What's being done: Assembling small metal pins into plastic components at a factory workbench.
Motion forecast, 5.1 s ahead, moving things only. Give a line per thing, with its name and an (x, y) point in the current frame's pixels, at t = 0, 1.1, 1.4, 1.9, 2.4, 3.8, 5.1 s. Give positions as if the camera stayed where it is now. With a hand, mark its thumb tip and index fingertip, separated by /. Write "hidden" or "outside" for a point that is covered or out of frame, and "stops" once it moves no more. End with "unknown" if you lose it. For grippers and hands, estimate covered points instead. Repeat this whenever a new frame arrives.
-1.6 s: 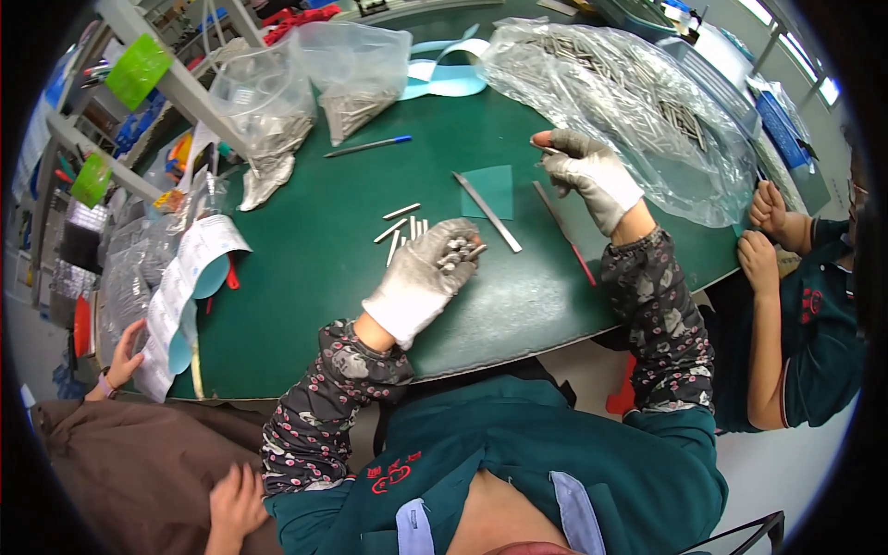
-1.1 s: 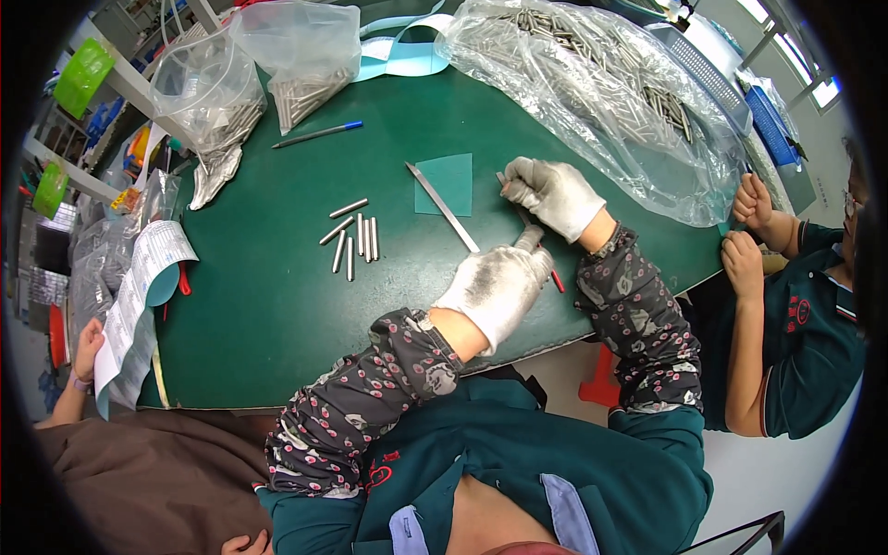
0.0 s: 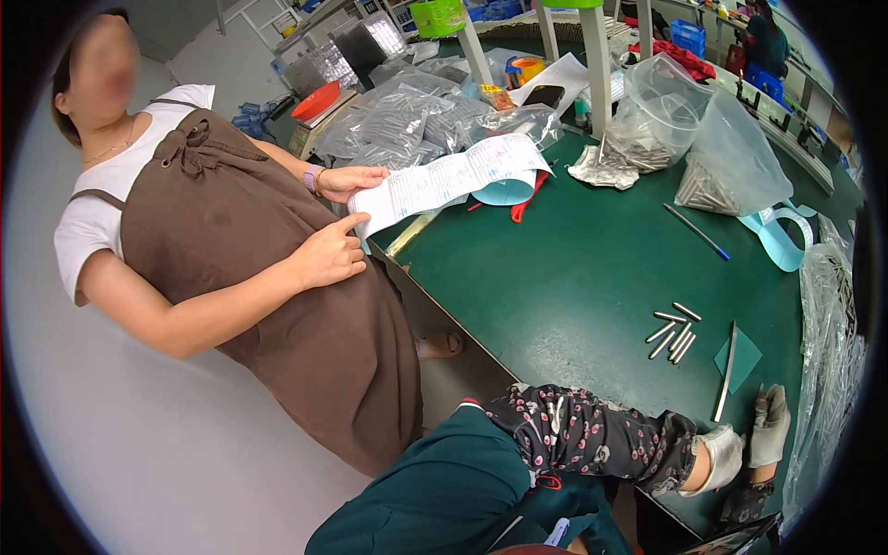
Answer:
short metal pin: hidden hidden hidden (756, 393) (756, 387) hidden (669, 297)
left hand: (706, 480)/(712, 465) (708, 481)/(715, 469) (713, 455)/(710, 458) (711, 461)/(711, 456) (715, 463)/(713, 459) (723, 450)/(726, 446) (651, 296)/(657, 269)
right hand: (764, 397)/(765, 403) (763, 403)/(765, 401) (752, 395)/(755, 391) (754, 398)/(758, 400) (755, 392)/(760, 394) (807, 391)/(801, 387) (662, 303)/(663, 296)

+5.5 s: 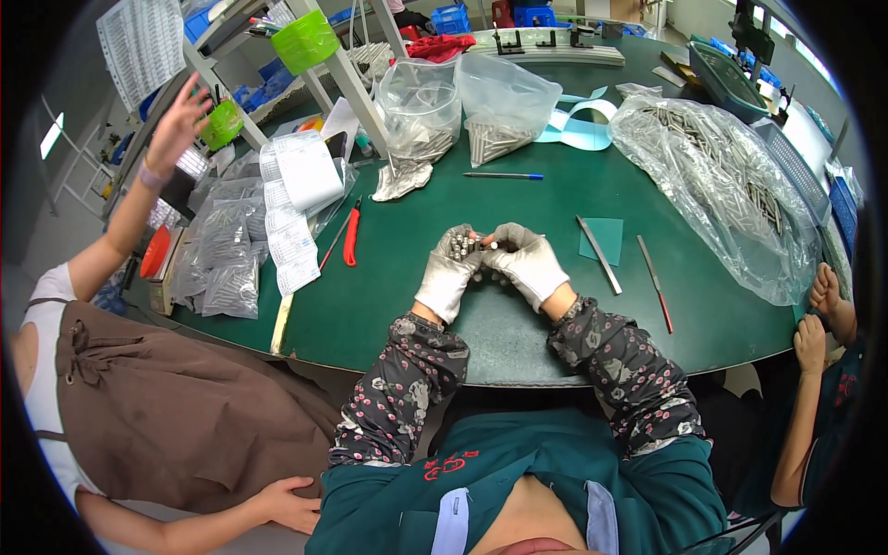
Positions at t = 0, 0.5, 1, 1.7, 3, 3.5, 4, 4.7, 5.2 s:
bundle of metal pins: (463, 244) (466, 246) (465, 253) (478, 266) (475, 296) hidden hidden hidden hidden
left hand: (480, 256)/(474, 233) (487, 256)/(477, 236) (493, 259)/(479, 240) (504, 280)/(494, 237) (489, 286)/(501, 263) (491, 286)/(502, 266) (485, 286)/(497, 265) (486, 287)/(503, 269) (488, 295)/(506, 272)
right hand: (484, 255)/(487, 248) (483, 257)/(489, 246) (483, 262)/(492, 248) (484, 258)/(499, 246) (484, 308)/(472, 259) (483, 306)/(467, 256) (485, 301)/(464, 261) (479, 310)/(463, 262) (481, 311)/(463, 268)

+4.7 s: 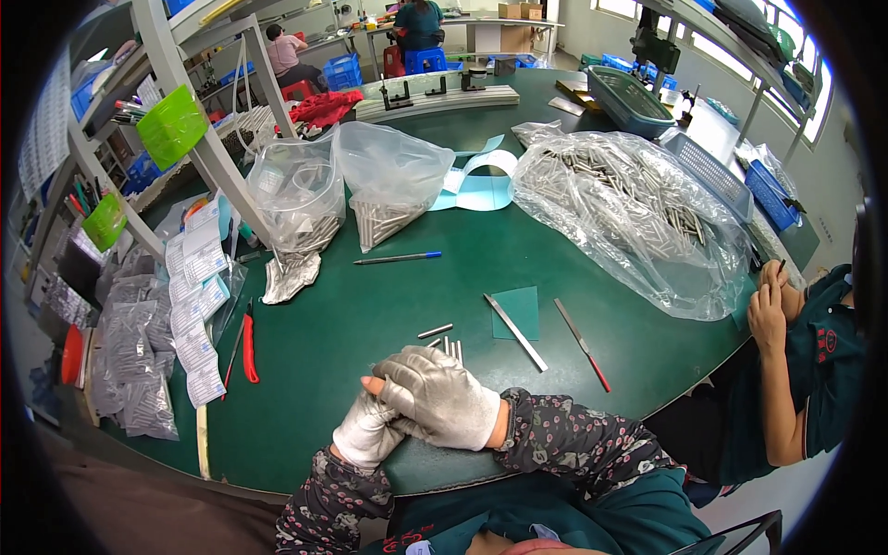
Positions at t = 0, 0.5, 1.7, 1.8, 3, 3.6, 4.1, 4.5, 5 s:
left hand: (397, 400)/(412, 370) (401, 410)/(416, 373) (393, 358)/(380, 348) (393, 358)/(380, 347) (399, 365)/(389, 349) (399, 366)/(392, 348) (402, 365)/(388, 341) stops
right hand: (396, 421)/(366, 379) (398, 422)/(367, 387) (414, 372)/(403, 347) (414, 373)/(402, 349) (401, 371)/(402, 356) (398, 371)/(405, 355) (407, 367)/(402, 355) (403, 383)/(398, 369) (484, 281)/(480, 276)

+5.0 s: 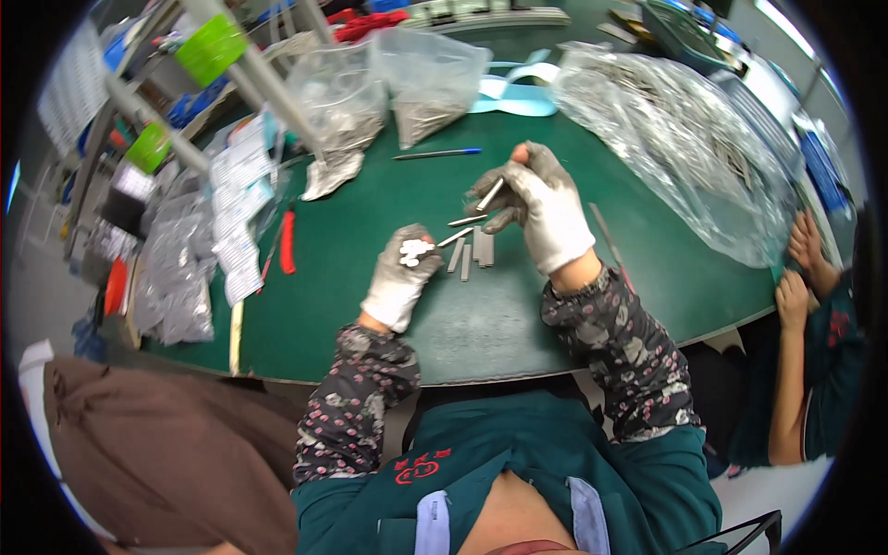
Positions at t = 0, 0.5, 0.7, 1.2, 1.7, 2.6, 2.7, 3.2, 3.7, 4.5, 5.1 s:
bundle of metal pins: (415, 253) (593, 303) (618, 300) (625, 302) (624, 300) (630, 307) stops
short metal pin: (490, 194) (629, 207) (612, 209) (616, 207) (597, 222) (601, 231) (597, 219) (600, 225) stops
left hand: (439, 260)/(427, 233) (579, 304)/(599, 283) (606, 297)/(619, 281) (610, 296)/(614, 284) (608, 295)/(613, 284) (611, 297)/(612, 292) (612, 298)/(614, 292) stops
right hand: (515, 166)/(513, 163) (625, 215)/(623, 199) (623, 215)/(624, 206) (614, 209)/(618, 206) (602, 225)/(605, 222) (604, 230)/(607, 227) stops

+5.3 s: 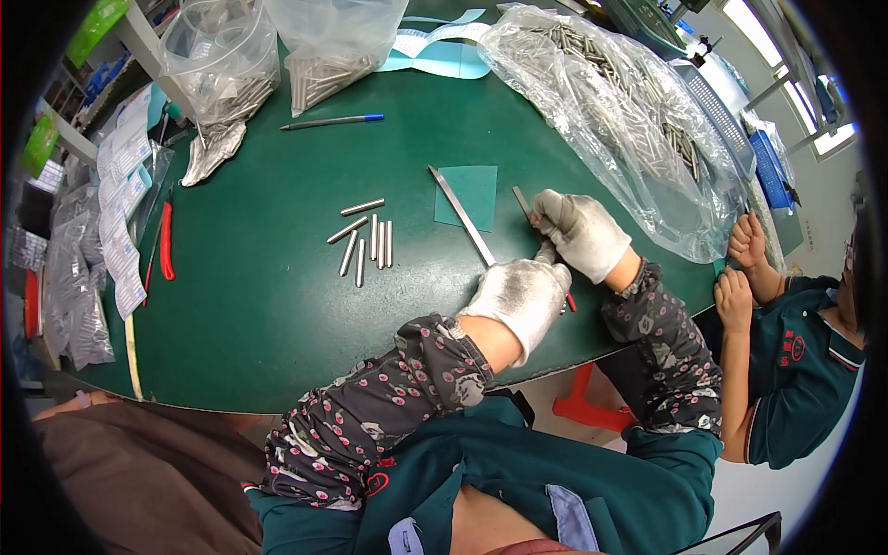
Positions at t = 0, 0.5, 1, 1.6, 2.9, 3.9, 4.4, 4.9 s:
bundle of metal pins: (561, 306) (560, 305) (559, 299) (324, 200) (301, 227) (299, 234) (300, 236) (306, 236)
short metal pin: (533, 218) (528, 213) (534, 184) (412, 157) (328, 226) (323, 237) (323, 240) (320, 233)
right hand: (538, 217)/(539, 212) (537, 219)/(536, 209) (537, 190)/(539, 186) (405, 181)/(414, 142) (331, 236)/(331, 226) (336, 235)/(327, 231) (335, 240)/(327, 234) (324, 245)/(330, 226)

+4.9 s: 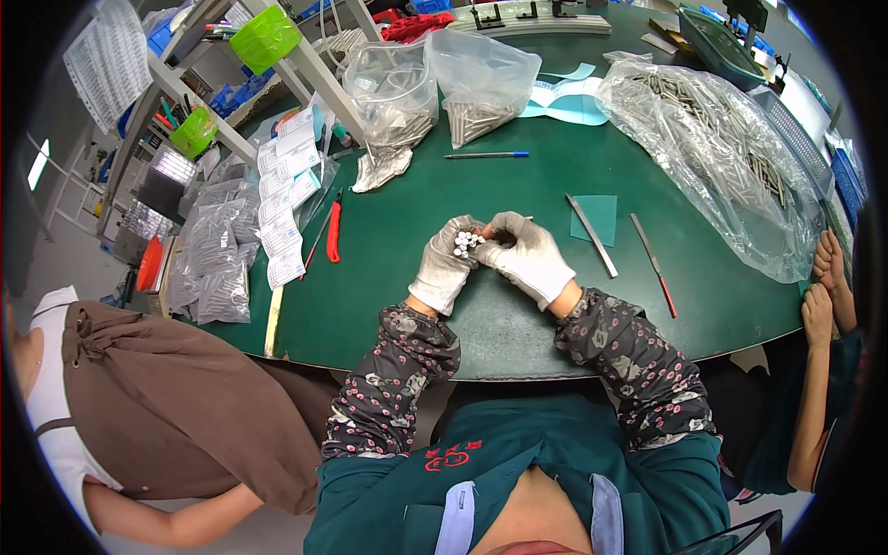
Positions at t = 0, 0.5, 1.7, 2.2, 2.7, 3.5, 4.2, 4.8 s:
bundle of metal pins: (465, 244) (472, 243) (468, 241) (477, 236) (614, 295) hidden hidden hidden
short metal pin: hidden hidden hidden (527, 206) (667, 196) (648, 232) (641, 230) (637, 227)
left hand: (482, 250)/(476, 225) (484, 248)/(484, 228) (490, 244)/(486, 223) (493, 243)/(487, 223) (616, 314)/(620, 287) (642, 293)/(642, 285) (640, 302)/(640, 293) (644, 303)/(642, 300)
right hand: (483, 249)/(487, 236) (475, 252)/(493, 237) (483, 253)/(489, 238) (543, 200)/(546, 190) (666, 202)/(660, 194) (652, 227)/(654, 223) (643, 230)/(646, 227) (645, 232)/(645, 229)

